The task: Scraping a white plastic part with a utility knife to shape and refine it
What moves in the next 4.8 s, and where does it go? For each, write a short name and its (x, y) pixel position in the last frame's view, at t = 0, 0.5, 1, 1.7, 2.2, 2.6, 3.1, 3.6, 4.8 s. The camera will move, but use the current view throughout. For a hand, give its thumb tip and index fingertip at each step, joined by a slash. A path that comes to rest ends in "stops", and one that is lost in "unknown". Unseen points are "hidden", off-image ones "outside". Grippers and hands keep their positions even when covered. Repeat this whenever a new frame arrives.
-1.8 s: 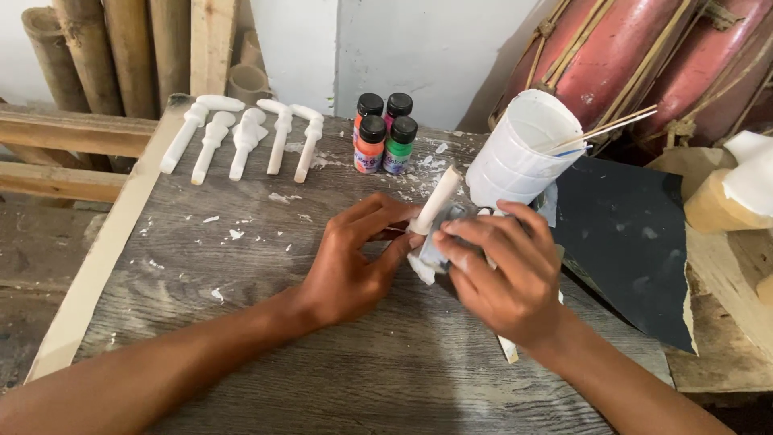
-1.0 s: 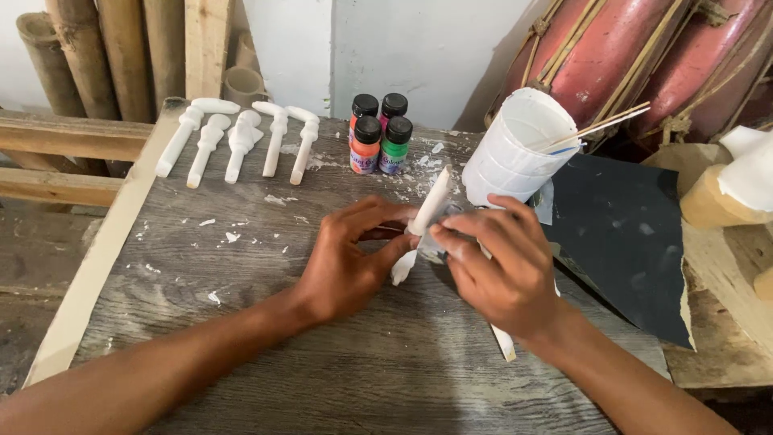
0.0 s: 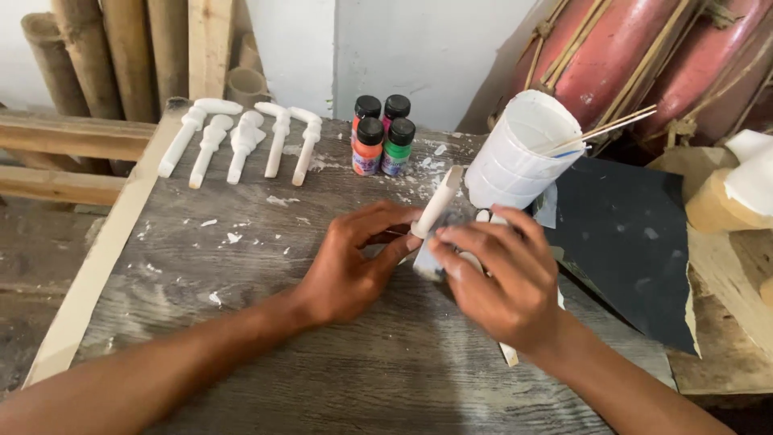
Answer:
small folded gray sandpaper: (429, 256) (439, 242) (438, 240) (434, 246) (436, 242) (429, 259) (438, 246) (434, 249) (427, 252)
right hand: (442, 245)/(438, 258) (452, 226)/(448, 240) (451, 230)/(445, 239) (446, 235)/(436, 243) (449, 235)/(443, 244) (437, 249)/(430, 259) (451, 237)/(441, 245) (450, 239)/(440, 247) (445, 239)/(431, 244)

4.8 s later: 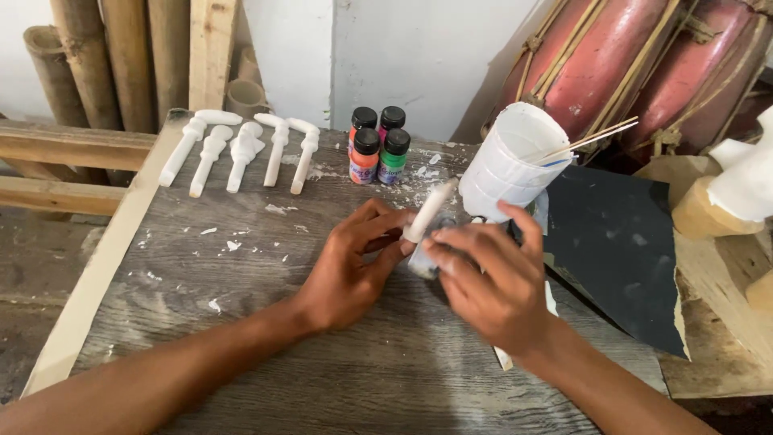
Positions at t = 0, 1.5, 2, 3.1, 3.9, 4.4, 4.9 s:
small folded gray sandpaper: (423, 257) (449, 237) (452, 253) (455, 252) (457, 246) stops
right hand: (440, 245)/(427, 249) (446, 245)/(451, 248) (432, 250)/(457, 265) (432, 248)/(453, 255) (434, 246)/(457, 250) (437, 244)/(459, 242) (440, 242)/(461, 244)

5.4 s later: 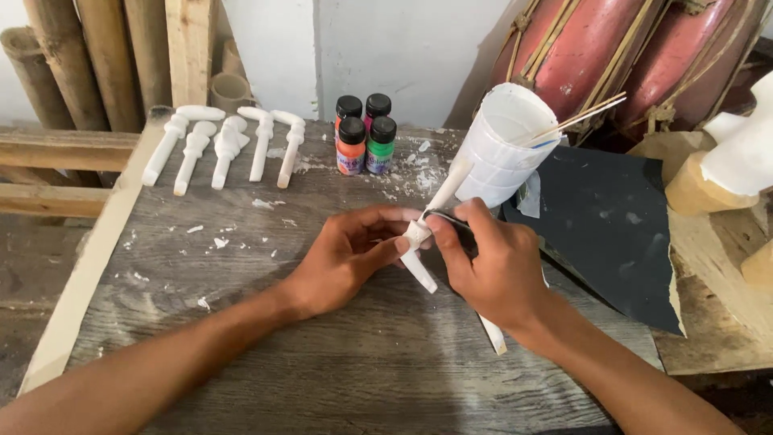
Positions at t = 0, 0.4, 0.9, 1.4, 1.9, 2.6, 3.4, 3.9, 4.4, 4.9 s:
white L-shaped figurine leg: (419, 228) (397, 217) (395, 222) (401, 234) (413, 239) (410, 232) (408, 231) (407, 227) (403, 235) (406, 243)
small folded gray sandpaper: (455, 226) (461, 230) (451, 239) (459, 225) (458, 236) (433, 239) (434, 239) (434, 239) (449, 255) (450, 254)
left hand: (406, 239)/(419, 215) (408, 249)/(408, 214) (408, 246)/(410, 221) (415, 263)/(407, 219) (415, 243)/(414, 232) (415, 250)/(418, 228) (413, 255)/(412, 230) (410, 253)/(419, 224) (419, 258)/(422, 230) (417, 254)/(434, 216)
right hand: (431, 224)/(454, 230) (445, 223)/(457, 232) (431, 232)/(444, 237) (442, 225)/(441, 227) (436, 229)/(439, 227) (441, 230)/(428, 247) (429, 251)/(440, 254) (432, 253)/(439, 255) (447, 244)/(451, 254) (447, 245)/(430, 272)

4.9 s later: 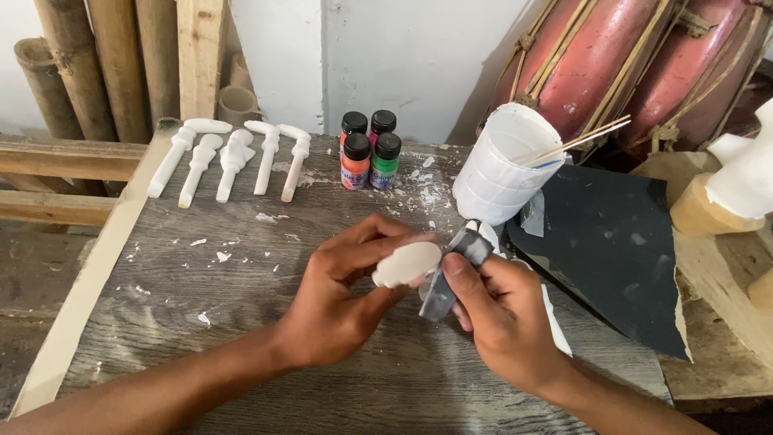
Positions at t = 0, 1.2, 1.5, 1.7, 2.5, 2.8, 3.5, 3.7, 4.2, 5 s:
white L-shaped figurine leg: (408, 263) (408, 267) (410, 279) (409, 278) (404, 270) (403, 262) (407, 272) (411, 275) stops
small folded gray sandpaper: (452, 273) (443, 269) (446, 278) (448, 274) (446, 274) (436, 278) (445, 271) stops
left hand: (419, 275)/(436, 236) (404, 266)/(428, 239) (398, 282)/(433, 262) (393, 277)/(432, 259) (403, 273)/(435, 251) (419, 269)/(435, 252) (410, 269)/(432, 253) (395, 271)/(427, 251) (410, 268)/(429, 258) (408, 267)/(431, 252)
right hand: (449, 265)/(431, 291) (441, 268)/(433, 293) (442, 275)/(454, 312) (446, 271)/(466, 316) (443, 273)/(444, 305) (432, 285)/(428, 307) (443, 266)/(474, 310) (440, 272)/(452, 310) (443, 278)/(440, 298) (444, 266)/(474, 306)

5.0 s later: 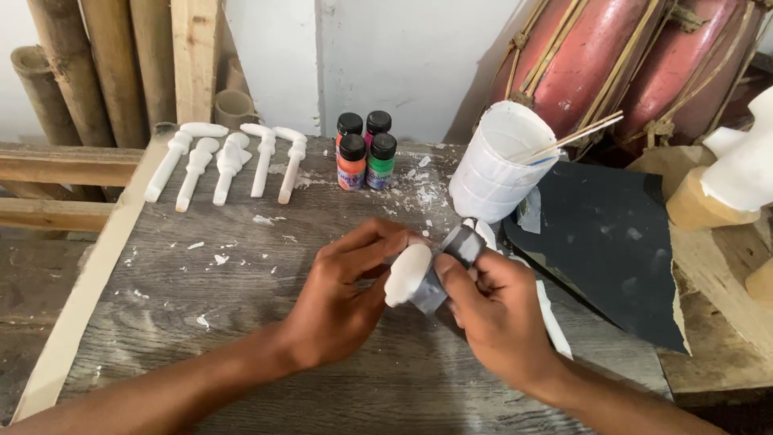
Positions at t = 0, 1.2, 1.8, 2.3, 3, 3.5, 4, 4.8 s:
white L-shaped figurine leg: (408, 273) (406, 272) (405, 270) (410, 271) (433, 271) (439, 259) stops
small folded gray sandpaper: (444, 268) (443, 270) (436, 277) (445, 265) (456, 252) (441, 278) stops
left hand: (404, 265)/(426, 249) (403, 269)/(428, 248) (404, 266)/(432, 249) (405, 269)/(427, 248) (415, 265)/(432, 231) (416, 271)/(421, 248) stops
right hand: (440, 263)/(470, 303) (441, 272)/(441, 300) (435, 281)/(425, 302) (440, 275)/(433, 294) (448, 254)/(450, 288) (442, 269)/(449, 296) (444, 267)/(431, 286) (444, 268)/(427, 268)

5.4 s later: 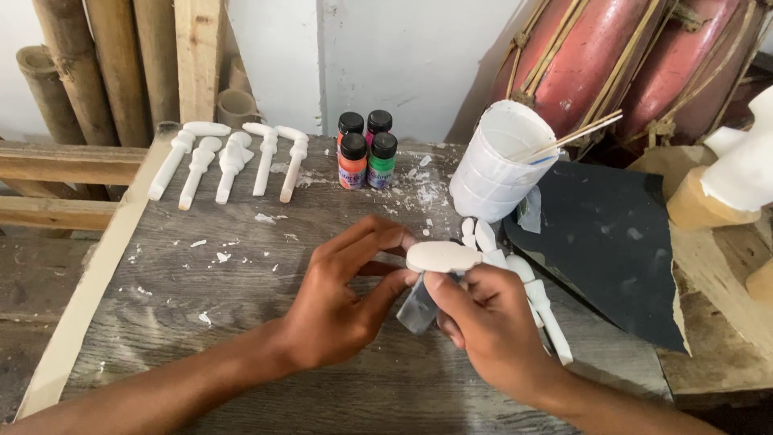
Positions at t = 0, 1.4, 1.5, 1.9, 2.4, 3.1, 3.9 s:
small folded gray sandpaper: (422, 303) (433, 293) (431, 306) (429, 296) (439, 286) (441, 285) (445, 280)
right hand: (429, 276)/(457, 328) (438, 270)/(440, 301) (433, 282)/(406, 291) (437, 273)/(457, 314) (447, 271)/(452, 296) (448, 271)/(439, 285) (448, 261)/(449, 283)

